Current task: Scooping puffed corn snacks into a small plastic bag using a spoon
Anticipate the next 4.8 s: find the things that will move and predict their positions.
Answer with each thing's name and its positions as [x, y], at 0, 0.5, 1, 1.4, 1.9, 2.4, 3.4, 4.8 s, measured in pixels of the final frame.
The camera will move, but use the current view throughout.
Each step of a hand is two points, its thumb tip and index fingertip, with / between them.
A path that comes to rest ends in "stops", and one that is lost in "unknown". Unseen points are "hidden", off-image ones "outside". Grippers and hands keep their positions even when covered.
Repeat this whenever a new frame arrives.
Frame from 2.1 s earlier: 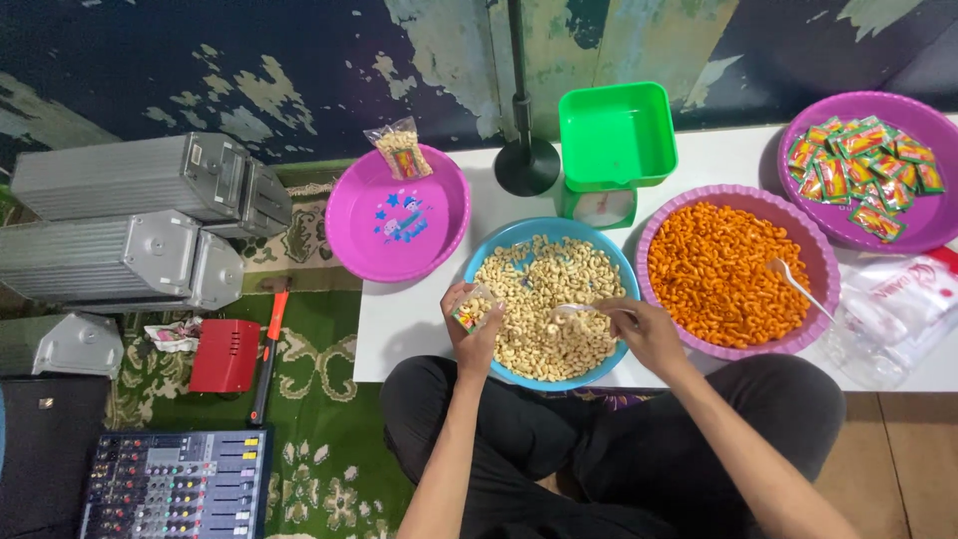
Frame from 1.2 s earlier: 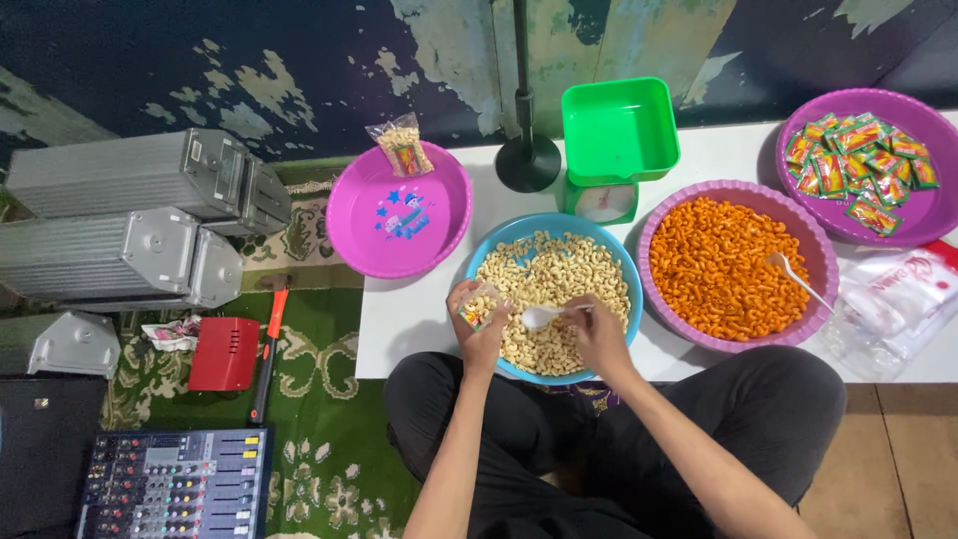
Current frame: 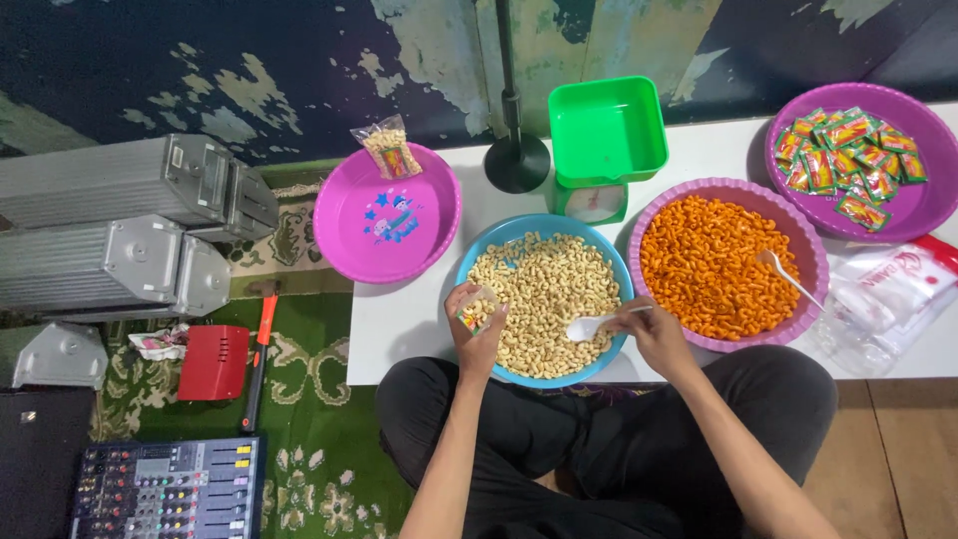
white plastic spoon: [605, 320] [596, 293] [569, 296] [564, 295] [583, 302] [613, 301] [596, 312] [538, 318]
small clear plastic bag with colorful label: [476, 310] [478, 311] [477, 310] [475, 310] [478, 311] [484, 312] [484, 313] [509, 323]
left hand: [507, 305]/[465, 286] [509, 305]/[468, 285] [508, 306]/[467, 285] [504, 305]/[463, 285] [510, 308]/[468, 286] [513, 311]/[470, 287] [515, 312]/[472, 287] [538, 323]/[509, 290]
right hand: [616, 314]/[610, 310] [615, 289]/[607, 286] [588, 294]/[585, 291] [582, 296]/[576, 290] [604, 306]/[593, 299] [627, 305]/[617, 298] [620, 312]/[616, 309] [571, 332]/[546, 341]

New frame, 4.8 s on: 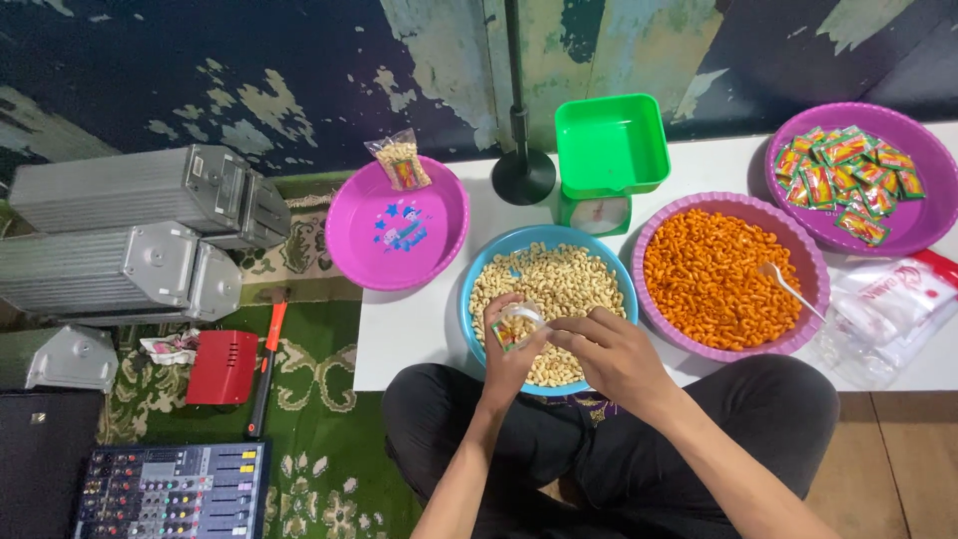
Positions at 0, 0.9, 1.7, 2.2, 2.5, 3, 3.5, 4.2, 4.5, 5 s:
white plastic spoon: [542, 319] [552, 320] [635, 301] [581, 321] [584, 323] [606, 310] [592, 322] [615, 309] [600, 289] [599, 279]
small clear plastic bag with colorful label: [513, 328] [522, 329] [496, 321] [494, 324] [493, 327] [496, 329] [497, 329] [495, 329] [496, 329] [502, 314]
left hand: [542, 328]/[513, 295] [556, 336]/[529, 302] [529, 329]/[500, 299] [520, 326]/[494, 303] [519, 326]/[489, 301] [522, 334]/[487, 302] [519, 329]/[490, 302] [519, 331]/[485, 302] [526, 333]/[489, 301] [532, 319]/[493, 287]
right hand: [574, 332]/[550, 342] [574, 330]/[555, 332] [649, 310]/[640, 300] [599, 329]/[579, 328] [599, 333]/[587, 328] [628, 316]/[615, 306] [610, 324]/[601, 318] [632, 312]/[625, 307] [618, 291]/[608, 288] [617, 283]/[610, 279]

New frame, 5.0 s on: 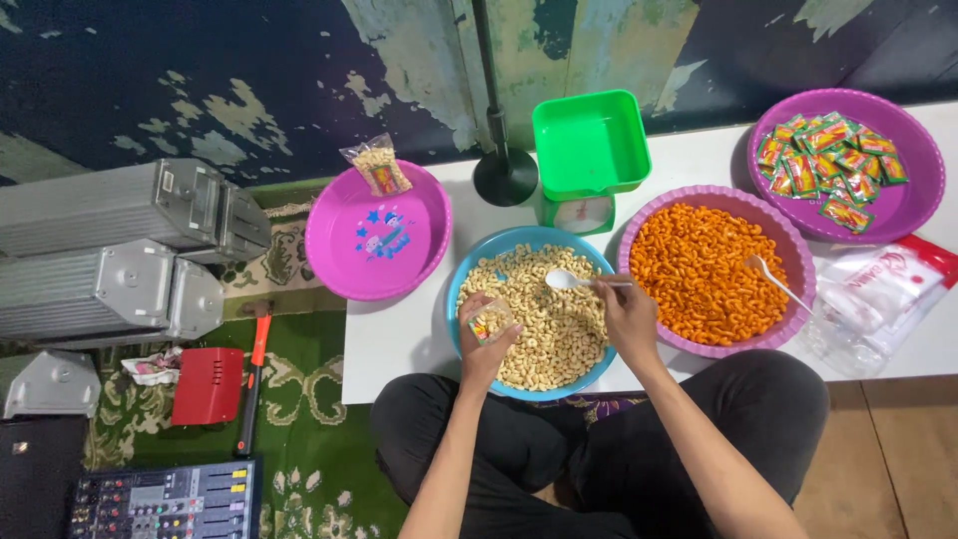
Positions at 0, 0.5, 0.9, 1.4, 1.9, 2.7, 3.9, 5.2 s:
white plastic spoon: [584, 281] [568, 300] [579, 301] [566, 315] [568, 316] [588, 314] [600, 333] [538, 338]
small clear plastic bag with colorful label: [488, 320] [483, 326] [483, 328] [484, 331] [484, 331] [485, 330] [486, 333] [511, 340]
left hand: [519, 324]/[478, 294] [512, 327]/[473, 299] [512, 329]/[477, 301] [512, 332]/[474, 303] [512, 332]/[476, 306] [513, 332]/[477, 303] [514, 332]/[480, 304] [545, 349]/[509, 306]
right hand: [602, 284]/[595, 280] [583, 304]/[575, 298] [594, 303]/[586, 299] [583, 312]/[573, 306] [582, 314]/[577, 312] [606, 313]/[601, 311] [620, 331]/[615, 327] [563, 346]/[546, 344]

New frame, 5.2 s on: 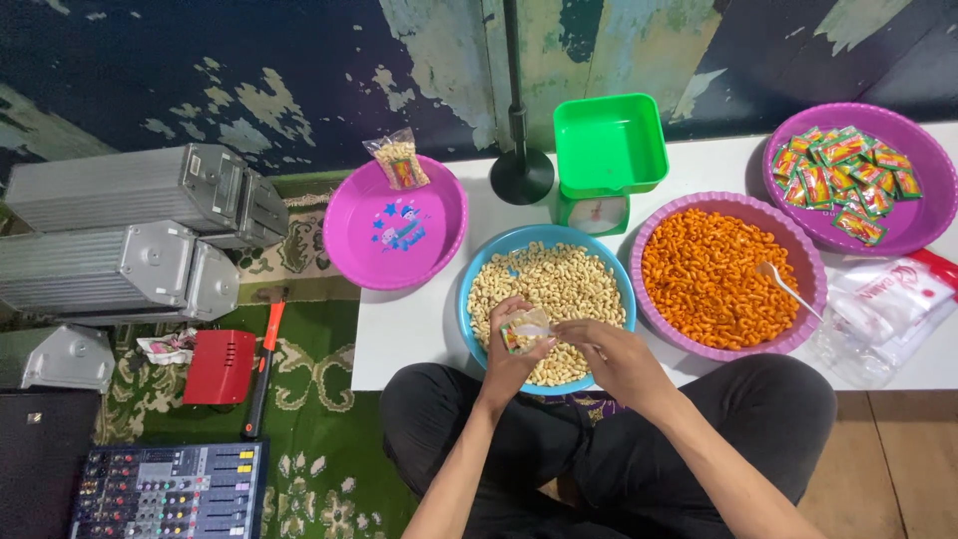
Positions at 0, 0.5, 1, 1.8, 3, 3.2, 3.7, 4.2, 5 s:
white plastic spoon: [551, 329] [547, 325] [552, 326] [617, 309] [592, 315] [561, 316] [611, 277] [593, 291] [603, 301]
small clear plastic bag with colorful label: [522, 332] [520, 334] [521, 335] [498, 334] stops
left hand: [555, 342]/[522, 299] [558, 338]/[524, 299] [553, 338]/[520, 304] [530, 337]/[492, 305] [523, 334]/[485, 308] stops
right hand: [575, 338]/[559, 335] [571, 336]/[554, 339] [573, 338]/[555, 340] [625, 316]/[618, 309] [602, 318]/[588, 309] [580, 338]/[560, 326] [625, 287]/[611, 275] [605, 288]/[596, 284] [619, 299]/[614, 294]

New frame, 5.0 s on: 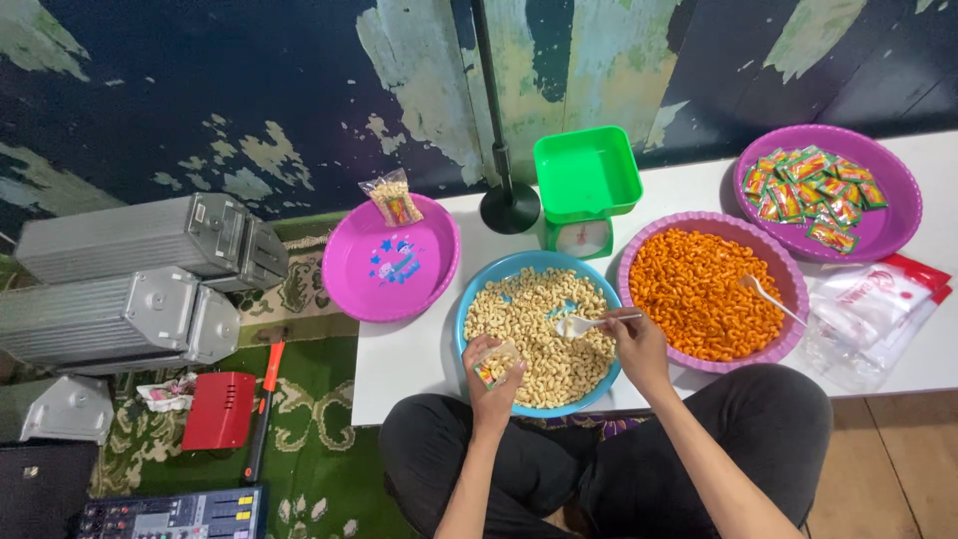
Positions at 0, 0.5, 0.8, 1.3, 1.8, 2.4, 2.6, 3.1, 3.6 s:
white plastic spoon: [596, 322] [594, 328] [592, 326] [592, 324] [590, 328] [528, 347] [531, 357] stops
small clear plastic bag with colorful label: [494, 364] [500, 366] [500, 366] [500, 365] [501, 364] [501, 365] [504, 367] [508, 367] [518, 372]
left hand: [520, 363]/[482, 337] [524, 364]/[484, 338] [526, 363]/[488, 336] [525, 362]/[486, 335] [528, 364]/[489, 335] [529, 367]/[491, 335] [531, 366]/[494, 336] [541, 373]/[507, 333] [551, 385]/[515, 336]
right hand: [611, 319]/[606, 314] [612, 323]/[608, 320] [611, 322]/[609, 319] [612, 324]/[609, 318] [608, 328]/[607, 320] [549, 351]/[532, 344] [549, 359]/[530, 353] [548, 360]/[528, 359] [531, 359]/[518, 351]

